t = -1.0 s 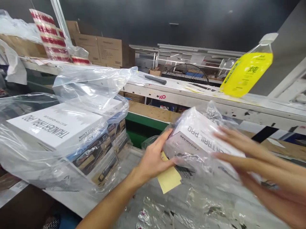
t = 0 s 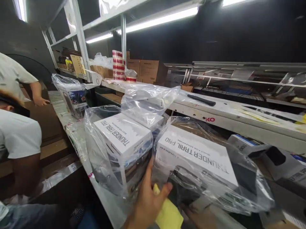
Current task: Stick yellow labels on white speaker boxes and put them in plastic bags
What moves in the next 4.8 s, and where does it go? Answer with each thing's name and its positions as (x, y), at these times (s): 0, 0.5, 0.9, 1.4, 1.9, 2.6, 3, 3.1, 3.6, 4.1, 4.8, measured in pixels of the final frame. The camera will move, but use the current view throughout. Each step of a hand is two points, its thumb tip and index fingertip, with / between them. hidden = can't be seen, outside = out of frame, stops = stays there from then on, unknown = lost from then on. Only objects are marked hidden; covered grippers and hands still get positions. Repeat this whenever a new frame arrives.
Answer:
white speaker box in clear bag: (196, 169) (176, 163) (171, 151) stops
white speaker box: outside outside outside (300, 227) (267, 220) outside hidden hidden hidden hidden hidden
yellow label sheet: (168, 215) (199, 227) outside outside (231, 208) outside hidden hidden hidden hidden hidden

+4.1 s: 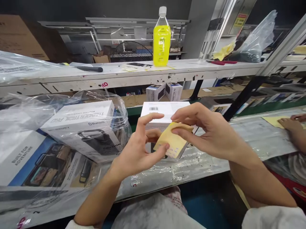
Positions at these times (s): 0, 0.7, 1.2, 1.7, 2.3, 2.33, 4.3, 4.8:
yellow label sheet: (173, 140) (167, 125) (166, 118) (135, 136) (145, 177) (145, 177) hidden (140, 146)
left hand: (169, 147)/(164, 119) (172, 136)/(175, 128) (168, 133)/(174, 126) (138, 144)/(133, 129) (144, 170)/(145, 175) (145, 171)/(146, 175) unknown
right hand: (175, 130)/(172, 120) (179, 131)/(176, 132) (179, 129)/(174, 127) (160, 116)/(163, 116) (147, 117)/(148, 120) (146, 117)/(148, 120) (76, 72)/(77, 68) outside/(46, 62)

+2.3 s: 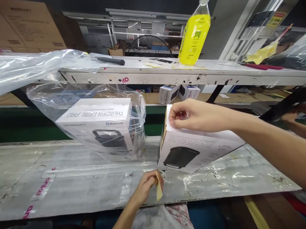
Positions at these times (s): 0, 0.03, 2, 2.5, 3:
yellow label sheet: (159, 189) (159, 189) hidden (177, 167) outside
right hand: (175, 124)/(177, 128) (175, 124)/(177, 128) (97, 62)/(98, 58) unknown

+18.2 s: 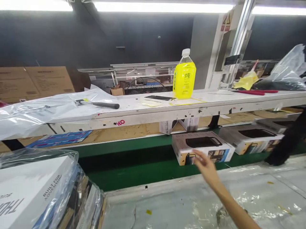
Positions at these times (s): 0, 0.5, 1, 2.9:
white speaker box: (202, 148) (202, 148) (156, 173) (160, 170)
yellow label sheet: hidden (177, 174) (140, 172) hidden
right hand: (192, 157)/(193, 151) (225, 145)/(227, 144) (202, 152)/(198, 150) unknown

